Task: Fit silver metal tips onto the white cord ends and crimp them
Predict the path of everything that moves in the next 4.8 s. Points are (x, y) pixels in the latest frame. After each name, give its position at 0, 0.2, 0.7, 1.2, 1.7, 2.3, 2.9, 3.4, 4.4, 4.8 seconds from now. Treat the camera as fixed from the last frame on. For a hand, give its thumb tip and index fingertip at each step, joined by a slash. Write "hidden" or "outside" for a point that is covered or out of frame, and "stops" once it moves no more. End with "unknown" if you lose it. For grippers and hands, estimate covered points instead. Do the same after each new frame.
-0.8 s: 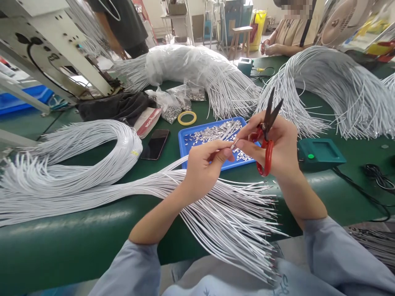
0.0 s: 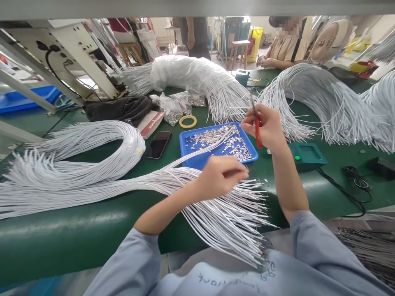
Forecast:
red-handled scissors: (257, 123) (240, 131) (246, 127) (250, 124) (253, 120) (263, 114) (257, 130) (256, 132) (235, 148) (236, 152)
white cord: (247, 171) (258, 203) hidden hidden hidden hidden hidden hidden hidden hidden
white cord: hidden hidden hidden (204, 147) (204, 145) (231, 149) (227, 141) (229, 145) (214, 138) (217, 142)
left hand: (246, 173)/(244, 178) (256, 208)/(252, 212) (214, 154)/(215, 157) (205, 152)/(202, 149) (206, 150)/(202, 149) (232, 152)/(228, 157) (229, 145)/(230, 146) (230, 146)/(232, 151) (213, 140)/(220, 141) (217, 142)/(223, 150)
right hand: (240, 128)/(244, 120) (238, 130)/(234, 128) (242, 129)/(240, 127) (242, 123)/(242, 122) (245, 119)/(247, 119) (253, 112)/(255, 108) (234, 136)/(240, 127) (233, 139)/(238, 130) (220, 152)/(219, 136) (223, 152)/(220, 142)

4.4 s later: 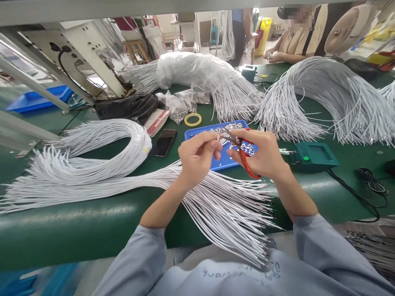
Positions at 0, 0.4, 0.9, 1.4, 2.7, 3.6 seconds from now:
red-handled scissors: (241, 148) (241, 152) (240, 150) (240, 149) (256, 156) (264, 144)
white cord: (219, 138) (222, 142) (224, 142) (220, 142) (234, 149) (235, 147)
left hand: (218, 140)/(225, 141) (222, 142)/(228, 150) (226, 143)/(228, 151) (217, 139)/(221, 147) (242, 152)/(231, 154) (236, 149)/(236, 156)
right hand: (225, 152)/(224, 136) (228, 152)/(225, 141) (228, 151)/(226, 141) (231, 150)/(229, 143) (235, 150)/(241, 146) (235, 148)/(243, 132)

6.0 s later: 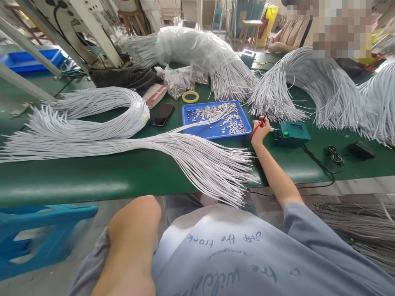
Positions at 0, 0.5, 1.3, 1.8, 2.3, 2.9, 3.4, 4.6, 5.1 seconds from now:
red-handled scissors: (259, 126) (257, 125) (256, 126) (254, 116) (250, 96) (242, 97) (230, 107) (227, 115) (245, 103)
white cord: hidden hidden (204, 122) (234, 118) (221, 105) (221, 104) (215, 99) (216, 104) (215, 98)
right hand: (256, 121)/(258, 117) (255, 121)/(258, 117) (253, 120)/(256, 118) (247, 109)/(251, 106) (230, 98)/(237, 90) (222, 99)/(229, 92) (221, 110)/(220, 97) (220, 117)/(215, 107) (229, 102)/(229, 96)

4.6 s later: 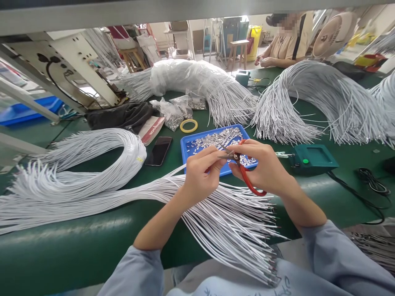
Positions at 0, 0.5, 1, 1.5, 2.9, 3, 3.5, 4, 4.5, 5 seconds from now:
red-handled scissors: (240, 163) (263, 150) (260, 159) (241, 160) (259, 157) (256, 158) (255, 159) (261, 155) (258, 158) (258, 151)
white cord: (225, 156) (224, 153) (233, 159) (226, 156) (230, 156) (233, 156) (233, 158) (236, 158) (234, 159) (230, 157)
left hand: (225, 158)/(233, 161) (224, 153)/(227, 157) (235, 163)/(237, 164) (229, 159)/(232, 161) (235, 158)/(231, 162) (236, 159)/(232, 162) (239, 158)/(231, 164) (239, 162)/(241, 166) (234, 160)/(233, 163) (232, 155)/(232, 167)
right hand: (230, 166)/(222, 153) (241, 149)/(240, 142) (238, 160)/(236, 147) (228, 160)/(224, 153) (237, 153)/(240, 141) (235, 154)/(237, 142) (233, 157)/(237, 145) (236, 160)/(241, 145) (235, 161)/(237, 147) (235, 154)/(239, 146)

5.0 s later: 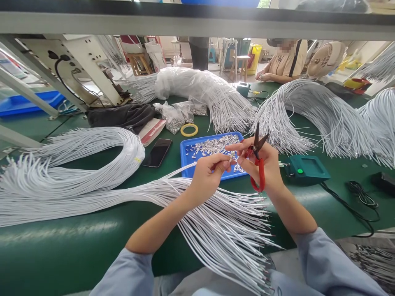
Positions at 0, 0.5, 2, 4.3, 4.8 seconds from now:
red-handled scissors: (257, 157) (259, 156) (247, 137) hidden (266, 154)
white cord: hidden hidden (207, 157) (225, 162) (231, 160)
left hand: (233, 159)/(232, 171) (235, 164)/(234, 171) (208, 164)/(205, 162) (223, 168)/(237, 168) (238, 166)/(235, 170)
right hand: (235, 158)/(240, 152) (235, 160)/(243, 152) (241, 136)/(240, 133) unknown

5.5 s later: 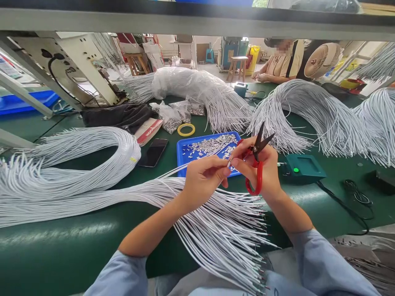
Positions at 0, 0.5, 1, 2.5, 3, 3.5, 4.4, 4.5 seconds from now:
left hand: (236, 170)/(233, 171) (231, 165)/(228, 175) (238, 170)/(230, 169) (237, 169)/(232, 180) (239, 171)/(234, 173) (239, 171)/(231, 171) (238, 170)/(226, 170) (238, 169)/(226, 170)
right hand: (229, 160)/(239, 154) (231, 156)/(240, 149) (230, 162)/(240, 155) (228, 165)/(239, 154) stops

